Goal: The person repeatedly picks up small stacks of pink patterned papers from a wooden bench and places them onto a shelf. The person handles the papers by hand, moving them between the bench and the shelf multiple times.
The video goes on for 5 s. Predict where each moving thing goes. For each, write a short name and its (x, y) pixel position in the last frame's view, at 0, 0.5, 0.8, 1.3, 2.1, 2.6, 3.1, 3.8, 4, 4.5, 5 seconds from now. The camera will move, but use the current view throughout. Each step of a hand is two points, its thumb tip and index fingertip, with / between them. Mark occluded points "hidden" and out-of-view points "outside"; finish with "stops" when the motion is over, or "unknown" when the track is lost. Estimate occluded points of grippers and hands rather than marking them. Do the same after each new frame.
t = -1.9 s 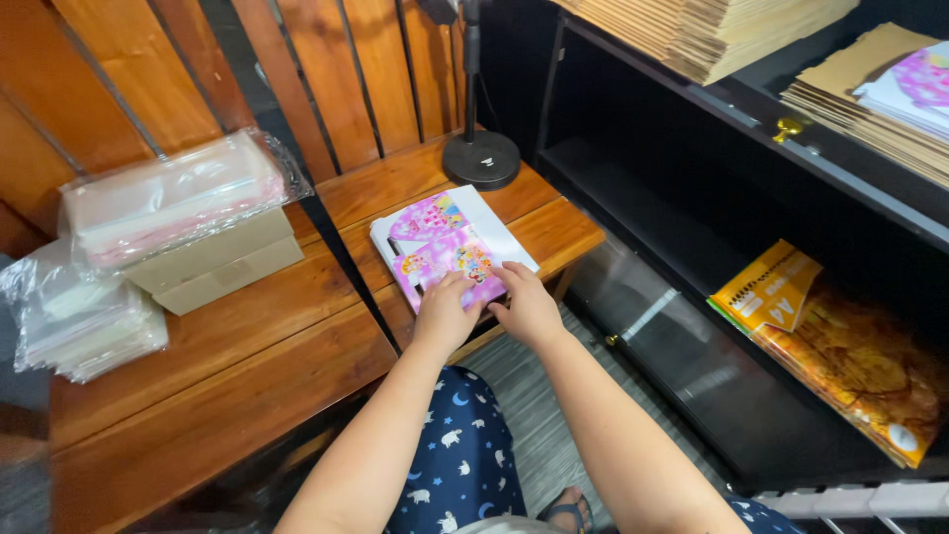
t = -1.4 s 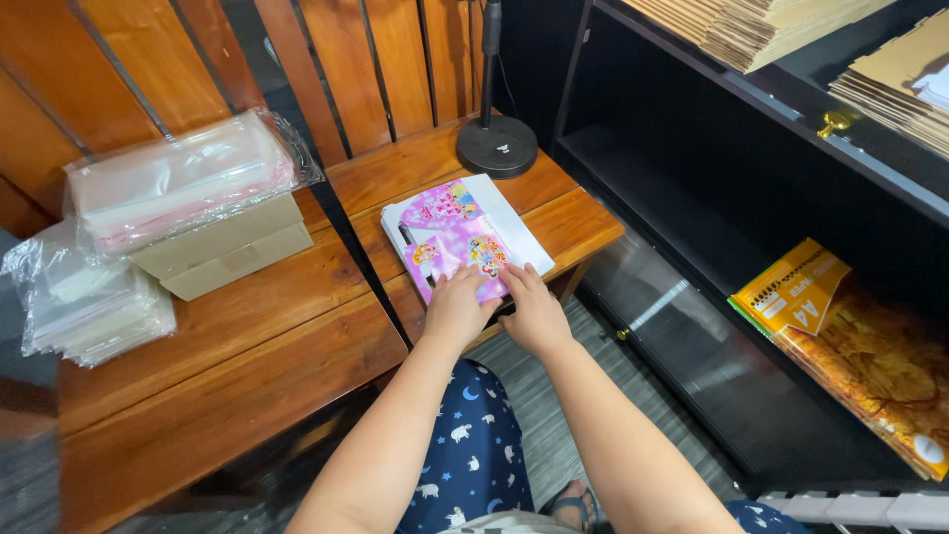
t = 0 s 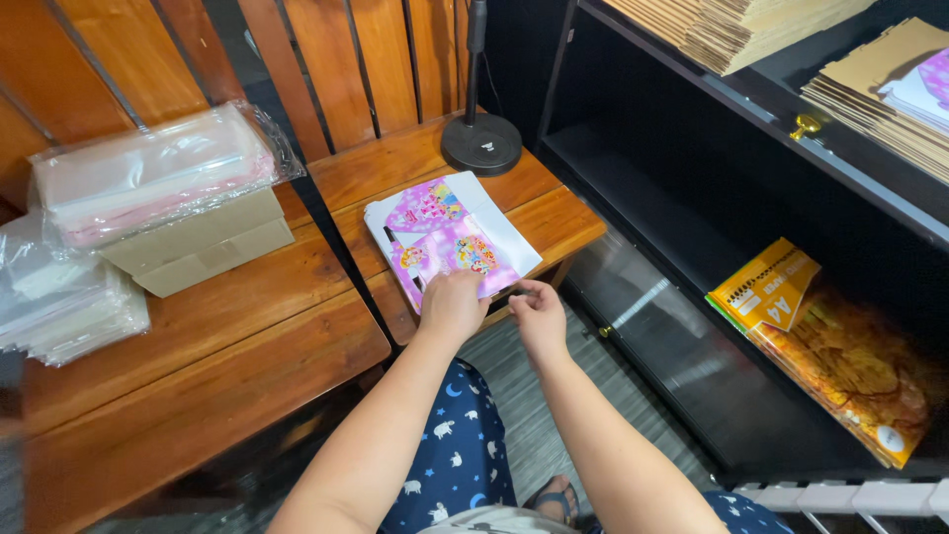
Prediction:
pink patterned flat paper box: (457, 243) (473, 253) (484, 263) (490, 261) (491, 257) (565, 233) (832, 154) outside outside outside outside
left hand: (486, 297)/(483, 282) (524, 297)/(522, 300) (544, 318)/(540, 312) (439, 246)/(429, 231) (419, 241)/(409, 230) (461, 229)/(451, 210) (694, 175)/(685, 124) (948, 59)/(914, 7) (948, 77)/(924, 22) (930, 87)/(911, 52) (918, 100)/(898, 71)
right hand: (510, 299)/(519, 283) (532, 295)/(526, 297) (535, 301)/(539, 292) (542, 303)/(550, 289) (559, 293)/(565, 272) (670, 287)/(683, 258) outside outside outside outside outside

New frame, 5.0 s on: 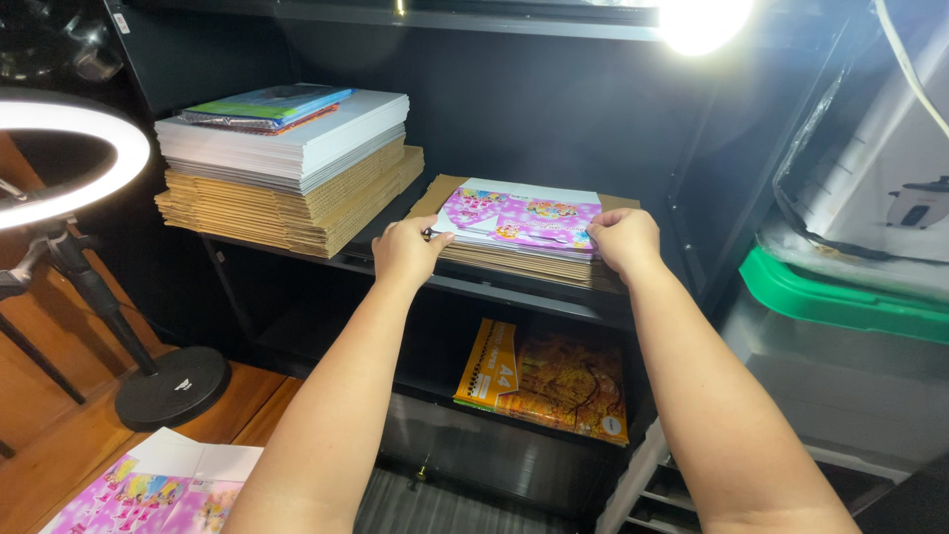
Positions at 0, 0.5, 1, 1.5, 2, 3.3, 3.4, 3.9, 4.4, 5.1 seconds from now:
pink patterned flat paper box: (519, 215) (518, 217) (519, 217) (517, 215) (485, 215) stops
pink patterned flat paper box: (160, 492) (160, 492) (160, 492) (160, 492) (160, 492) outside outside outside stops
left hand: (449, 237)/(434, 222) (447, 237)/(434, 224) (445, 238)/(434, 225) (441, 240)/(426, 220) (317, 410)/(309, 396) outside stops
right hand: (594, 230)/(595, 224) (591, 236)/(596, 228) (562, 256)/(562, 252) (560, 262)/(562, 246) (464, 336)/(462, 332) outside outside outside (283, 518)/(305, 488) outside/(270, 533)

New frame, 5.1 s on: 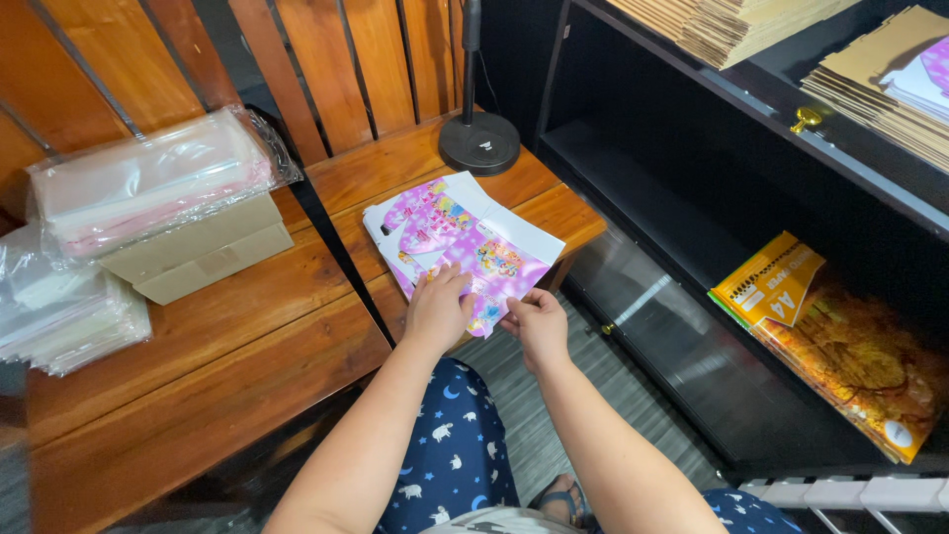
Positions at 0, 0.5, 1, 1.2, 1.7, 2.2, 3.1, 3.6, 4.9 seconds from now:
pink patterned flat paper box: (467, 249) (484, 248) (505, 235) (523, 233) (672, 195) outside outside outside outside
left hand: (474, 295)/(472, 276) (423, 236)/(410, 218) (429, 218)/(419, 195) (445, 218)/(438, 195) (560, 196)/(552, 148) (842, 85)/(829, 30) (916, 56)/(889, 26) outside/(948, 21) (930, 89)/(915, 54)
right hand: (510, 297)/(518, 293) (527, 295)/(539, 277) (563, 288)/(574, 264) (589, 279)/(599, 260) (782, 264)/(801, 245) outside outside outside outside

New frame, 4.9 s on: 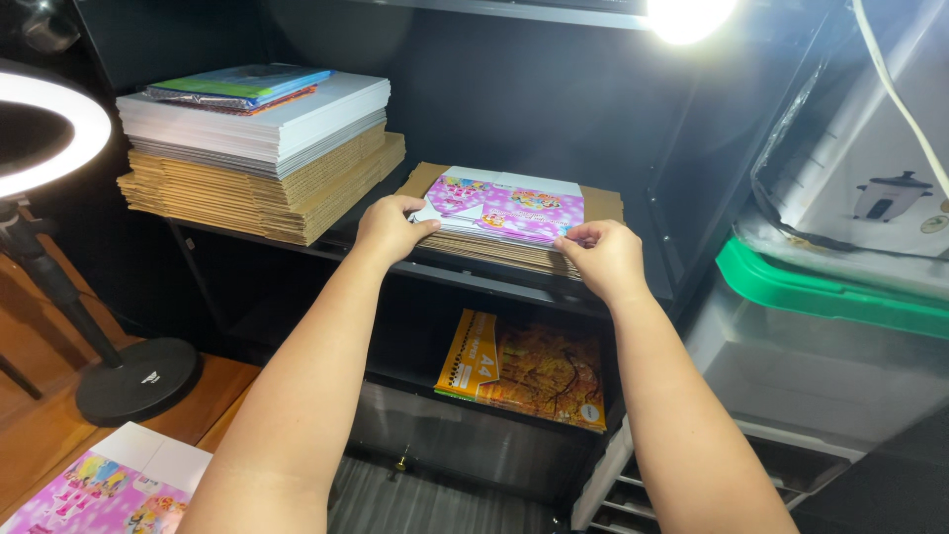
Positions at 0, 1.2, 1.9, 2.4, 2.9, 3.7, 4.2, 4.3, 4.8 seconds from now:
pink patterned flat paper box: (501, 206) (507, 204) (219, 354) stops
pink patterned flat paper box: (116, 490) (116, 490) (116, 490) (116, 490) (116, 490) (116, 490) outside outside outside
left hand: (436, 224)/(422, 205) (428, 229)/(422, 212) (409, 272)/(402, 252) (217, 466)/(201, 451) outside outside outside outside outside
right hand: (559, 242)/(571, 234) (558, 253)/(560, 243) (545, 244)/(552, 235) (331, 351)/(330, 348) outside outside outside outside outside/(246, 527)

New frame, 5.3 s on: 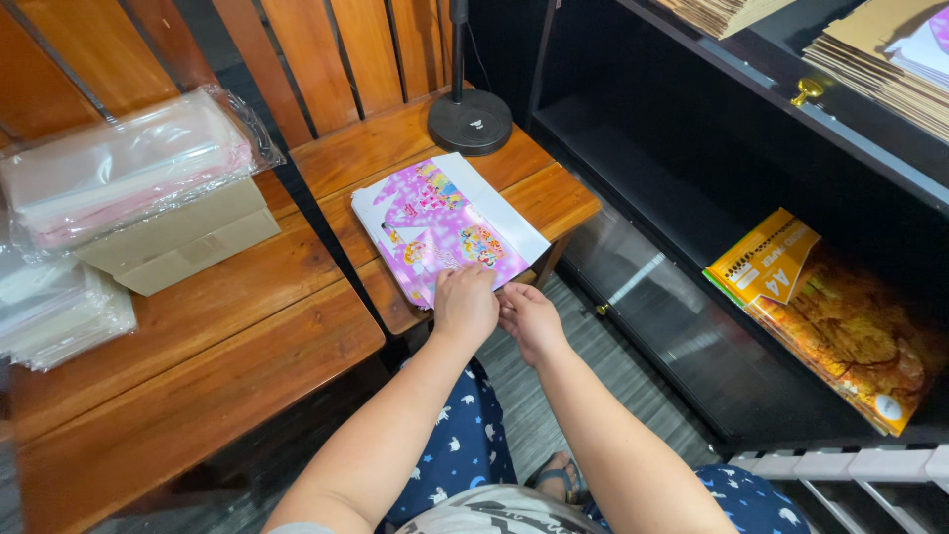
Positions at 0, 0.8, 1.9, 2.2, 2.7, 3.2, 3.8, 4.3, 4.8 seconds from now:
pink patterned flat paper box: (455, 233) (477, 244) (487, 232) (493, 227) (594, 207) (882, 131) outside outside outside
left hand: (493, 290)/(495, 280) (488, 272)/(481, 251) (410, 238)/(396, 227) (418, 242)/(406, 238) (481, 233)/(478, 222) (681, 158)/(670, 128) (928, 17)/outside (943, 40)/outside (939, 52)/(927, 18)
right hand: (503, 286)/(500, 285) (516, 292)/(528, 278) (544, 279)/(559, 271) (558, 275)/(571, 263) (685, 279)/(700, 255) outside outside outside outside

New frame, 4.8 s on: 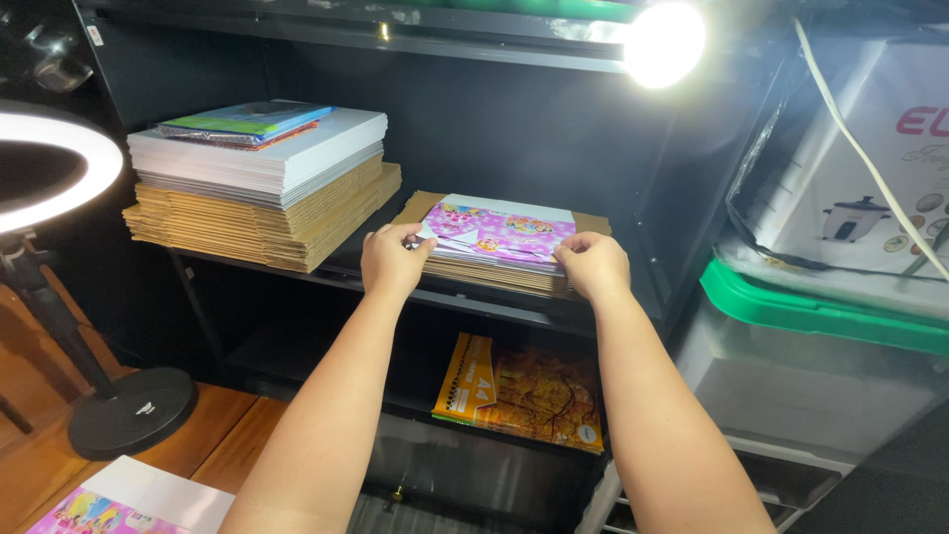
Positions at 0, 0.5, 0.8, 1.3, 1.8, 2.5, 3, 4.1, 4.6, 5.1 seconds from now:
left hand: (435, 245)/(420, 231) (414, 245)/(416, 232) (410, 247)/(418, 237) (406, 248)/(418, 239) (408, 247)/(417, 240) (314, 418)/(305, 404) outside outside outside outside
right hand: (561, 249)/(563, 247) (557, 273)/(566, 261) (558, 274)/(565, 263) (563, 275)/(565, 265) (561, 275)/(564, 265) (481, 325)/(484, 310) (338, 500)/(340, 487) outside outside outside

